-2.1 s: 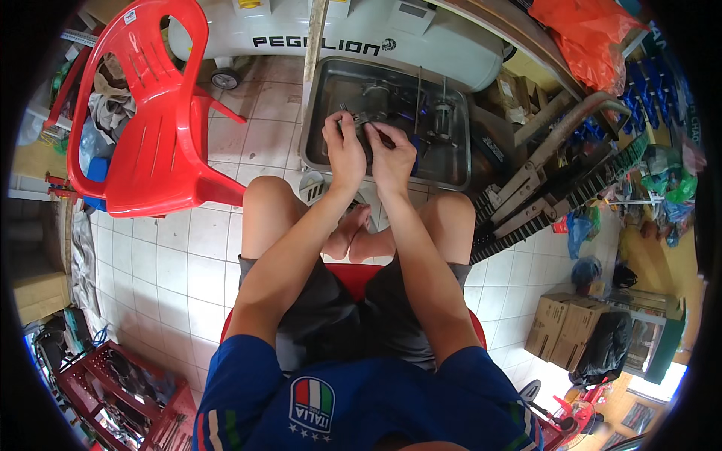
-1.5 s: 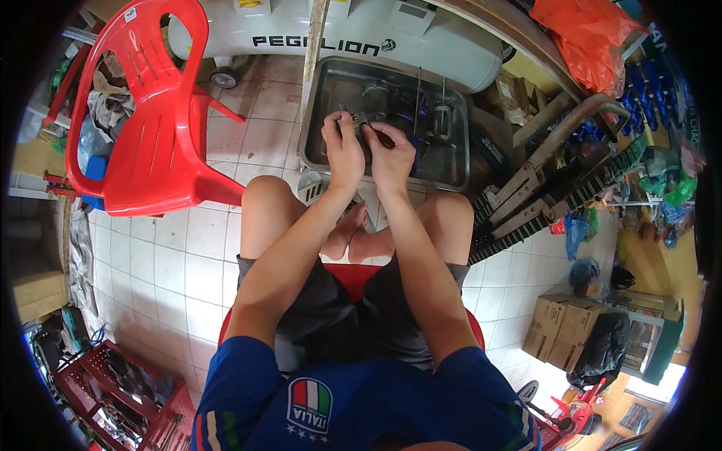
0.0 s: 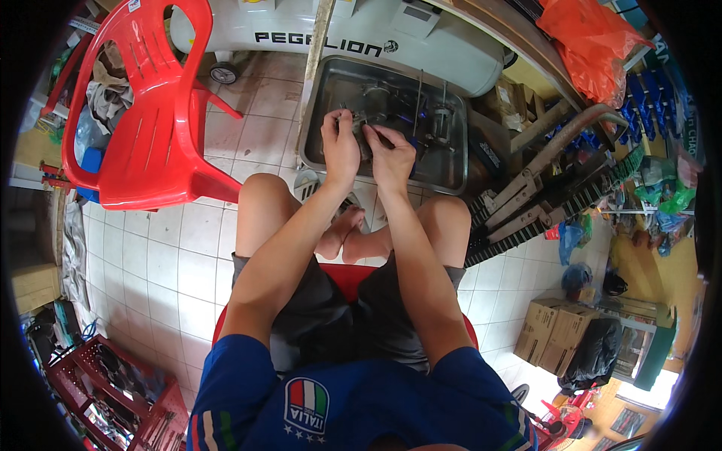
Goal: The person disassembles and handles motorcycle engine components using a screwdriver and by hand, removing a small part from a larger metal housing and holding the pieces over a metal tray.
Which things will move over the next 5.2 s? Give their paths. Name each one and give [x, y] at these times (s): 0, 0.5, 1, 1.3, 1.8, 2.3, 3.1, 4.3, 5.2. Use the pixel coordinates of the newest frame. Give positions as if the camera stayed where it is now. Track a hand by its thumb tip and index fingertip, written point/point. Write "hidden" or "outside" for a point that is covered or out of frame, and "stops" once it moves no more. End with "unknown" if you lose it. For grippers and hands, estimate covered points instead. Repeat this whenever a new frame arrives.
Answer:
cylindrical metal starter motor housing: [360, 138] [306, 112] [310, 102] [318, 110] [311, 116] [322, 117] [323, 113] [314, 101] [304, 101]
metal motor end cap: [354, 117] [297, 88] [304, 78] [313, 87] [312, 92] [311, 99] [315, 92] [327, 92] [318, 92]
long blue-handled screwdriver: [416, 122] [416, 122] [416, 122] [414, 128] [422, 120] [367, 173] [369, 173] [379, 176] [369, 179]
small dark screw: hidden [361, 137] [339, 139] hidden hidden hidden hidden [340, 127] [340, 127]
left hand: [343, 113]/[346, 114] [277, 87]/[302, 85] [279, 80]/[313, 79] [292, 91]/[320, 84] [283, 91]/[317, 90] [291, 94]/[320, 92] [300, 90]/[304, 91] [343, 96]/[308, 94] [335, 95]/[301, 93]
right hand: [369, 128]/[374, 127] [367, 143]/[374, 141] [345, 140]/[354, 134] [406, 146]/[425, 142] [419, 150]/[429, 150] [395, 216]/[394, 219] [400, 213]/[395, 223] [419, 212]/[395, 211] [393, 216]/[399, 208]

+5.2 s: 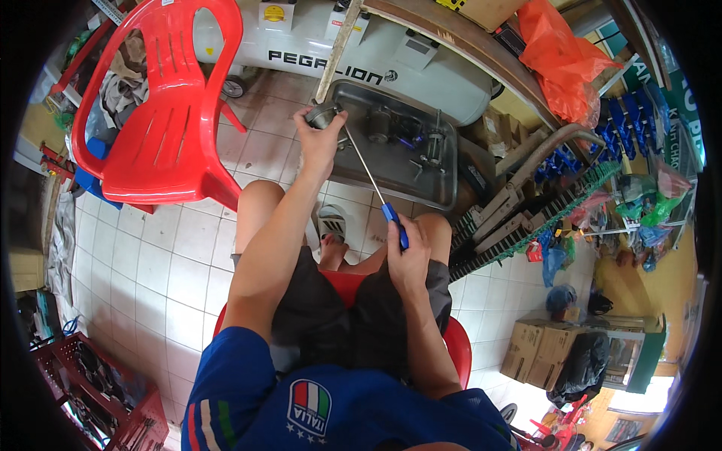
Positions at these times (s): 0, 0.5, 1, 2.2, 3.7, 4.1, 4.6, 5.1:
cylindrical metal starter motor housing: [319, 117] [331, 120] [327, 121] [323, 117] [324, 130] [326, 135] [342, 140] [353, 146]
metal motor end cap: [333, 110] [343, 115] [340, 114] [335, 109] [313, 111] [327, 113] [342, 119] [353, 127]
long blue-handled screwdriver: [376, 189] [376, 199] [381, 194] [381, 188] [431, 137] [415, 130] [411, 136] [423, 145]
left hand: [348, 114]/[317, 110] [358, 118]/[329, 111] [354, 117]/[326, 111] [351, 111]/[321, 106] [327, 104]/[305, 103] [317, 98]/[322, 108] [321, 102]/[336, 113] [331, 113]/[337, 120]
right hand: [394, 224]/[399, 218] [395, 229]/[378, 233] [420, 225]/[398, 219] [412, 225]/[407, 213] [451, 167]/[442, 167] [419, 148]/[422, 150] [400, 163]/[413, 160] [369, 131]/[366, 135]

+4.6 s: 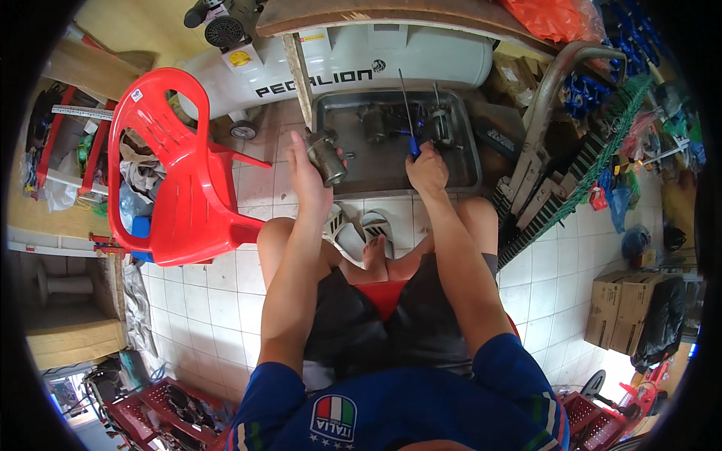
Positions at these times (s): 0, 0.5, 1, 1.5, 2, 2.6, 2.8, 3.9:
cylindrical metal starter motor housing: [327, 161] [345, 161] [357, 158] [349, 161] stops
metal motor end cap: [319, 141] [337, 142] [349, 140] [341, 144] stops
left hand: [289, 136]/[313, 137] [308, 140]/[321, 141] [334, 137]/[337, 138] [320, 143]/[327, 142] [319, 144]/[327, 143] [320, 139]/[330, 141] [316, 143]/[326, 144] [317, 144]/[332, 146]
right hand: [411, 154]/[424, 146] [351, 142]/[354, 145] [365, 142]/[367, 144] [354, 148]/[357, 148] [355, 147]/[356, 152] [359, 139]/[358, 144] [353, 144]/[354, 147] [359, 142]/[357, 147]

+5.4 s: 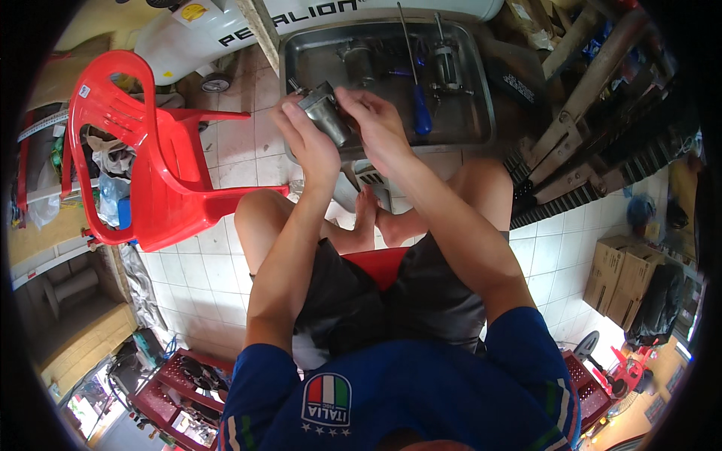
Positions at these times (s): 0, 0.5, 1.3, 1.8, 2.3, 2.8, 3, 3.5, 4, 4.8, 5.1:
cylindrical metal starter motor housing: [327, 117] [329, 120] [334, 116] [333, 115] [335, 110] [333, 111] [333, 112] [332, 111] [332, 111] [319, 104] [277, 112]
metal motor end cap: [314, 96] [315, 97] [321, 94] [320, 94] [323, 88] [320, 89] [320, 91] [320, 91] [319, 90] [304, 85] [263, 93]
small dark screw: hidden hidden hidden hidden hidden hidden hidden hidden hidden [352, 80] [351, 97]
left hand: [287, 106]/[299, 100] [284, 107]/[301, 101] [292, 100]/[306, 94] [291, 100]/[307, 95] [291, 95]/[309, 91] [289, 97]/[306, 92] [288, 97]/[306, 93] [288, 97]/[306, 94] [284, 97]/[308, 94] [257, 95]/[293, 88] [222, 104]/[262, 90]
right hand: [337, 96]/[335, 98] [333, 103]/[335, 100] [341, 95]/[340, 98] [343, 96]/[340, 102] [343, 93]/[343, 98] [339, 96]/[339, 98] [337, 96]/[339, 100] [339, 97]/[340, 99] [337, 96]/[339, 96] [353, 85]/[357, 81] [353, 102]/[359, 96]

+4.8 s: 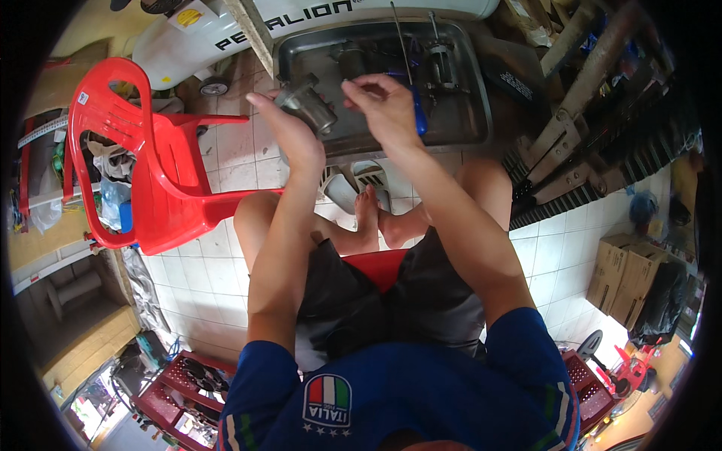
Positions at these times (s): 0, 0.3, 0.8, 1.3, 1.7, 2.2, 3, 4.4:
cylindrical metal starter motor housing: [311, 107] [270, 117] [274, 114] [292, 123] [336, 120] [362, 119] [341, 116] [353, 111]
metal motor end cap: [296, 89] [256, 98] [261, 96] [272, 104] [321, 105] [349, 105] [327, 109] [294, 115]
small dark screw: [344, 82] [344, 99] [334, 119] [327, 117] hidden hidden hidden hidden
left hand: [249, 100]/[286, 92] [216, 110]/[255, 95] [224, 105]/[262, 91] [271, 96]/[264, 92] [354, 123]/[293, 83] [372, 148]/[330, 78] [351, 142]/[322, 83] [292, 127]/[288, 74]
right hand: [345, 88]/[349, 83] [347, 104]/[353, 98] [337, 122]/[341, 115] [338, 103]/[342, 109] [370, 95]/[328, 108] [379, 94]/[359, 93] [361, 95]/[349, 107] [376, 91]/[359, 93]

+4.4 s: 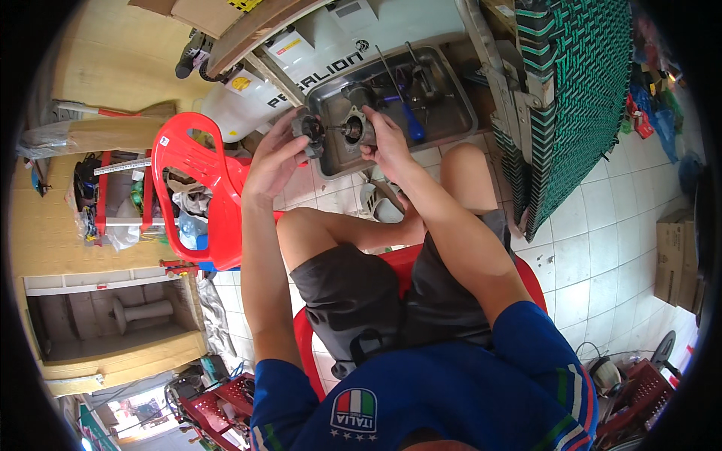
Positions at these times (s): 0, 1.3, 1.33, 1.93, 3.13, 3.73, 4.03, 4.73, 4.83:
cylindrical metal starter motor housing: [359, 130] [362, 129] [362, 129] [360, 134] [371, 130] [376, 127] [392, 120] [424, 102] [433, 96]
metal motor end cap: [309, 132] [325, 125] [327, 125] [339, 126] [352, 118] [352, 114] [369, 114] [395, 95] [395, 96]
left hand: [305, 137]/[304, 110] [344, 140]/[330, 106] [343, 138]/[329, 106] [346, 144]/[336, 108] [368, 130]/[341, 109] [375, 103]/[336, 121] [376, 130]/[358, 108] [388, 91]/[380, 58] [380, 88]/[378, 57]
right hand: [369, 111]/[362, 116] [368, 113]/[368, 126] [368, 113]/[368, 126] [365, 114]/[363, 128] [380, 108]/[376, 121] [387, 104]/[372, 114] [392, 101]/[374, 112] [420, 86]/[399, 100] [428, 82]/[411, 95]

